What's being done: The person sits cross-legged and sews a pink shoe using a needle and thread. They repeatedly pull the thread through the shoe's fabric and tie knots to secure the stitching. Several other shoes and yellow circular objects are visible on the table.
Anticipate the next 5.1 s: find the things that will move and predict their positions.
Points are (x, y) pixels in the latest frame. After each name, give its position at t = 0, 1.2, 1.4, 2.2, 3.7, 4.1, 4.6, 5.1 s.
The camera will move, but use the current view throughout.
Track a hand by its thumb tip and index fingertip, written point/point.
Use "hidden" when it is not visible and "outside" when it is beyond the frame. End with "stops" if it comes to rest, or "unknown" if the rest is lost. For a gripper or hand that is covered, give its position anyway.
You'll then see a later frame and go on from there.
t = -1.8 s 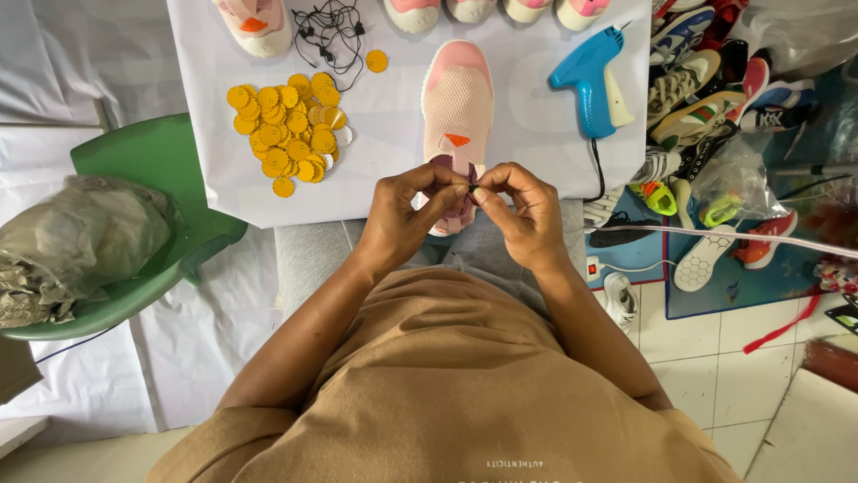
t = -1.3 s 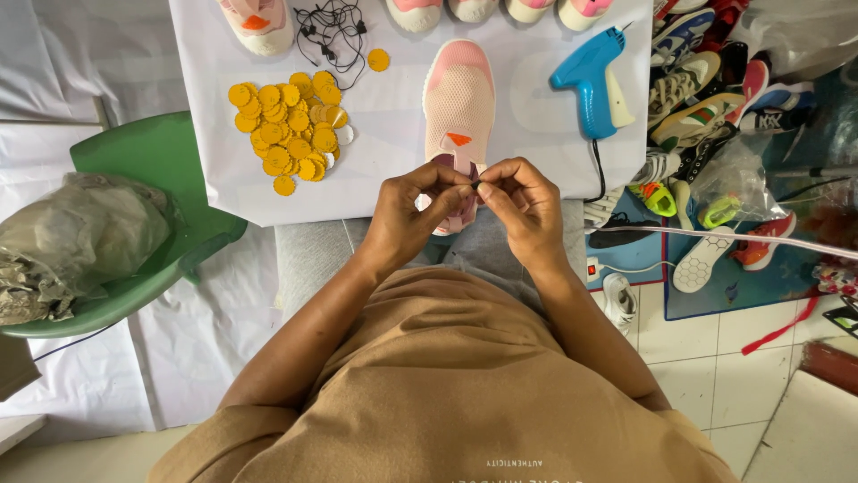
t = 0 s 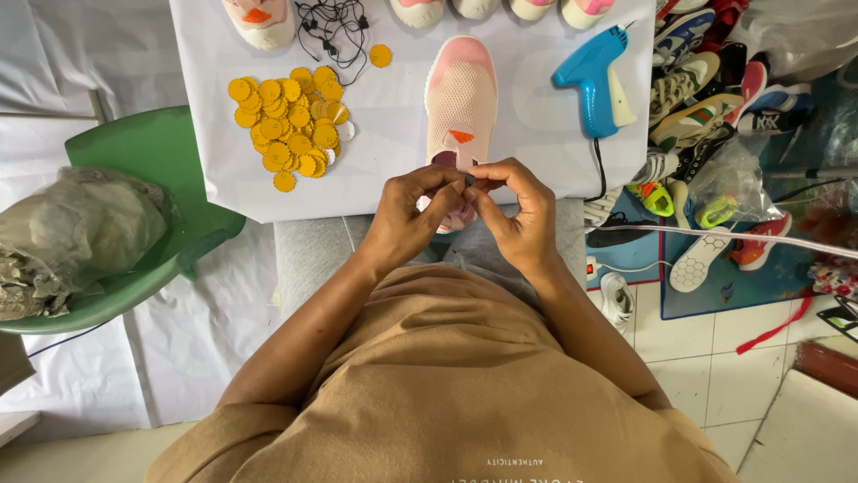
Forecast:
thin black tag string: (468, 181) hidden hidden hidden (460, 181) (450, 176) (455, 178) (477, 156)
left hand: (458, 184)/(470, 192) (461, 188)/(467, 199) (461, 190)/(470, 199) (460, 184)/(462, 180) (426, 183)/(454, 180) (427, 173)/(444, 153) (440, 155)/(445, 145) (453, 181)/(440, 151)
right hand: (464, 188)/(469, 170) (462, 191)/(465, 177) (463, 190)/(463, 178) (466, 187)/(467, 173) (477, 189)/(477, 184) (486, 190)/(504, 161) (487, 190)/(500, 161) (494, 196)/(505, 169)

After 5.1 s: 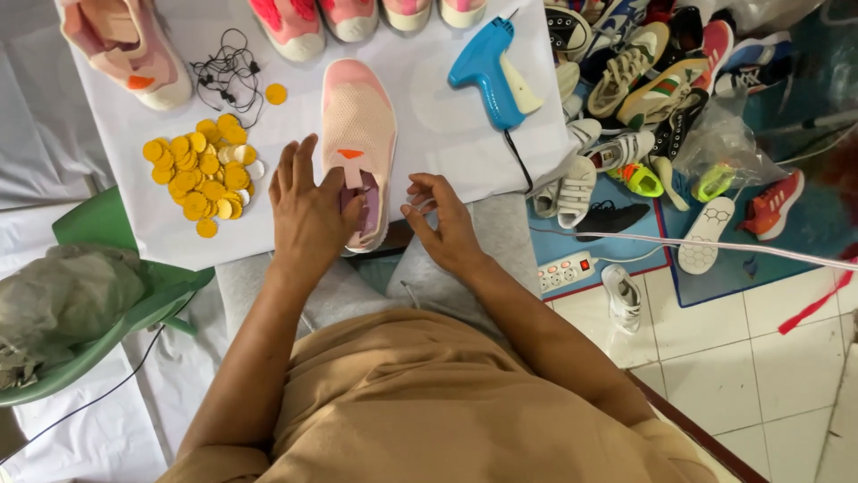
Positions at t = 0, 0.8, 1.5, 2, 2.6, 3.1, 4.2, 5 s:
thin black tag string: (357, 174) (363, 121) (381, 137) (384, 153) (371, 157) (360, 147) (371, 184) (356, 158)
round yellow tag with white back: hidden (360, 181) (360, 181) (389, 169) (379, 156) (383, 142) (390, 128) (365, 134)
left hand: (361, 200)/(340, 176) (356, 129)/(362, 73) (339, 197)/(360, 167) (380, 179)/(372, 182) (365, 166)/(369, 155) (346, 161)/(339, 143) (341, 175)/(335, 156) (342, 170)/(337, 166)
right hand: (404, 206)/(410, 179) (409, 214)/(416, 181) (409, 209)/(417, 179) (390, 198)/(395, 172) (362, 171)/(352, 151) (376, 158)/(358, 159) (392, 140)/(366, 148) (360, 150)/(348, 161)

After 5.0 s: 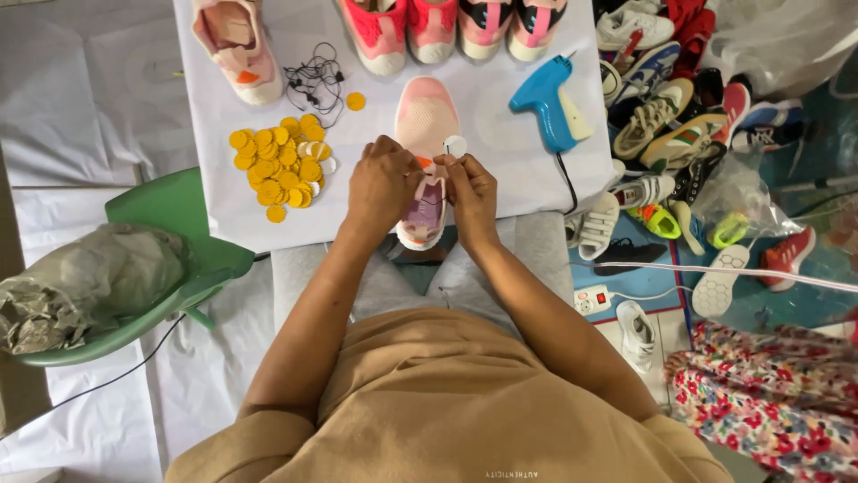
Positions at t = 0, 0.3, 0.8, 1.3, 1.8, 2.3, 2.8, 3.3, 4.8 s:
thin black tag string: (436, 166) (435, 166) (432, 161) (426, 156) (420, 151) (414, 152) (412, 151) (413, 152) (420, 161)
round yellow tag with white back: (456, 145) (449, 151) (443, 155) (433, 163) (435, 162) (431, 163) (424, 161) (422, 166) (422, 173)
left hand: (417, 177)/(413, 173) (409, 158)/(409, 156) (414, 166)/(427, 157) (430, 170)/(429, 160) (420, 166)/(430, 160) (414, 166)/(423, 164) (425, 163)/(416, 163) (419, 159)/(409, 158) (406, 151)/(404, 148)
right hand: (448, 158)/(433, 167) (443, 164)/(431, 175) (438, 163)/(429, 184) (430, 173)/(428, 193) (438, 160)/(426, 160) (449, 156)/(428, 168) (431, 163)/(419, 167) (430, 165)/(418, 171) (433, 170)/(433, 164)

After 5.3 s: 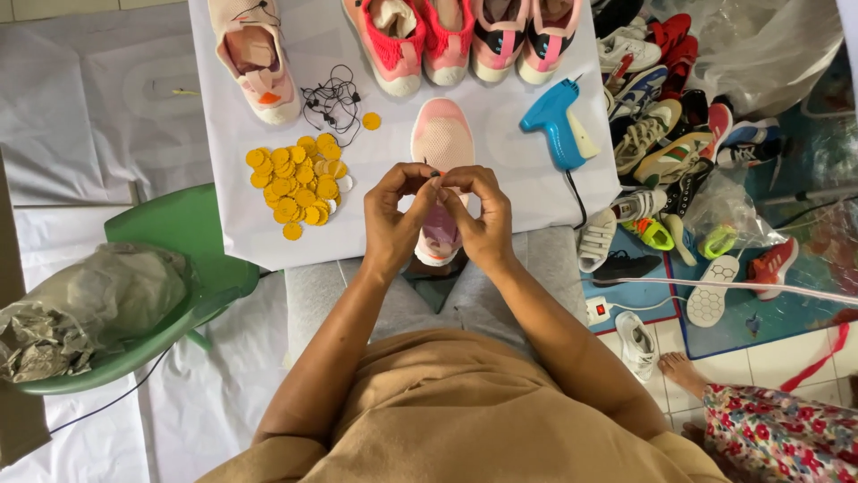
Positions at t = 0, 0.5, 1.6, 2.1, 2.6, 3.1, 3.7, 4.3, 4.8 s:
left hand: (439, 183)/(438, 177) (435, 176)/(439, 175) (448, 189)/(445, 180) (441, 199)/(444, 192) (437, 197)/(439, 191) (441, 202)/(441, 190) (438, 202)/(440, 193) stops
right hand: (436, 190)/(438, 184) (449, 180)/(448, 175) (459, 181)/(455, 176) (452, 188)/(449, 186) (453, 187)/(450, 185) (446, 193)/(446, 189) (444, 196)/(443, 195) (447, 193)/(444, 192) (451, 189)/(445, 188)

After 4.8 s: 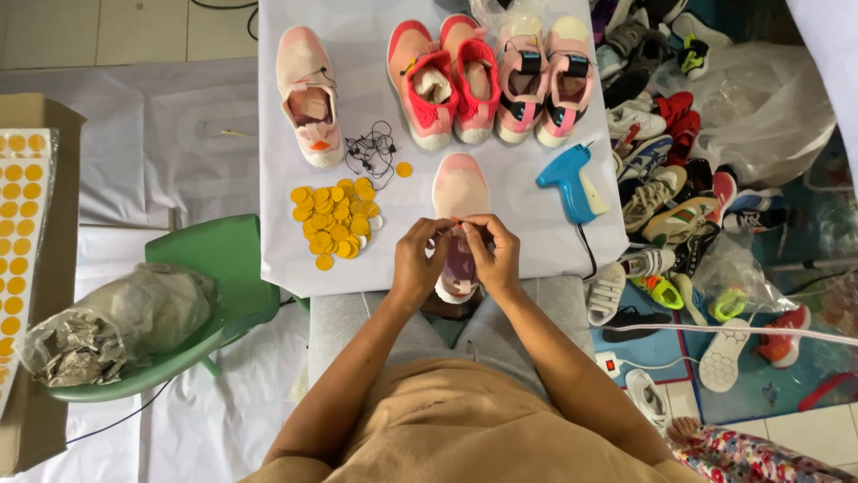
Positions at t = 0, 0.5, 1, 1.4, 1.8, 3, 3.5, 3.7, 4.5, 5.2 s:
thin black tag string: hidden (462, 223) (462, 211) (458, 224) (463, 236) (474, 242) (471, 242) (470, 242) (448, 218) (444, 217)
left hand: (448, 236)/(455, 225) (452, 229)/(458, 218) (452, 218)/(460, 209) (448, 224)/(457, 215) (456, 226)/(465, 218) (466, 230)/(472, 222) (458, 229)/(464, 222) (458, 228)/(464, 222) (426, 221)/(429, 214) (402, 200)/(407, 191)
right hand: (464, 225)/(460, 224) (472, 218)/(467, 215) (472, 214)/(467, 206) (465, 218)/(459, 212) (470, 225)/(465, 214) (478, 230)/(481, 216) (480, 232)/(482, 218) (478, 232)/(480, 218) (463, 224)/(461, 211) (478, 195)/(481, 187)

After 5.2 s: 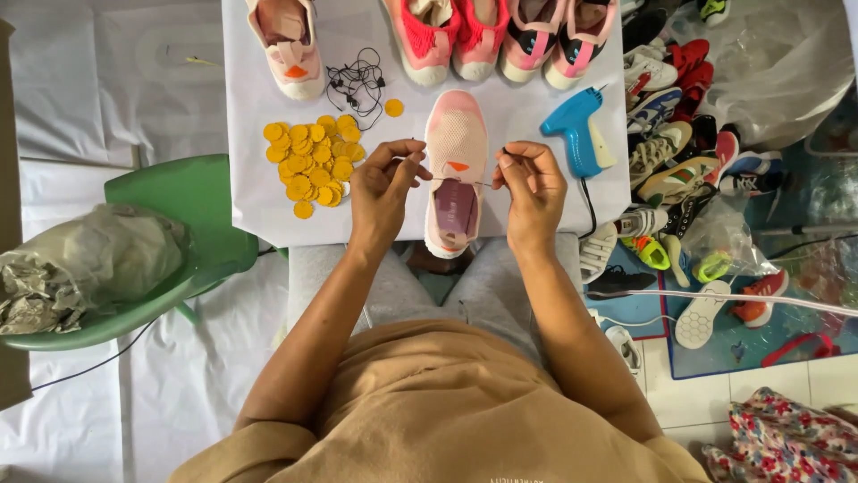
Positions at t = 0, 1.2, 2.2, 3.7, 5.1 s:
thin black tag string: (463, 181) (486, 172) (474, 180) (490, 156) (499, 168)
left hand: (416, 158)/(422, 147) (469, 174)/(479, 166) (467, 179)/(475, 173) (461, 185)/(461, 179) (437, 194)/(437, 193)
right hand: (503, 158)/(507, 149) (494, 175)/(494, 158) (475, 183)/(474, 177) (485, 180)/(489, 155) (500, 181)/(503, 157)

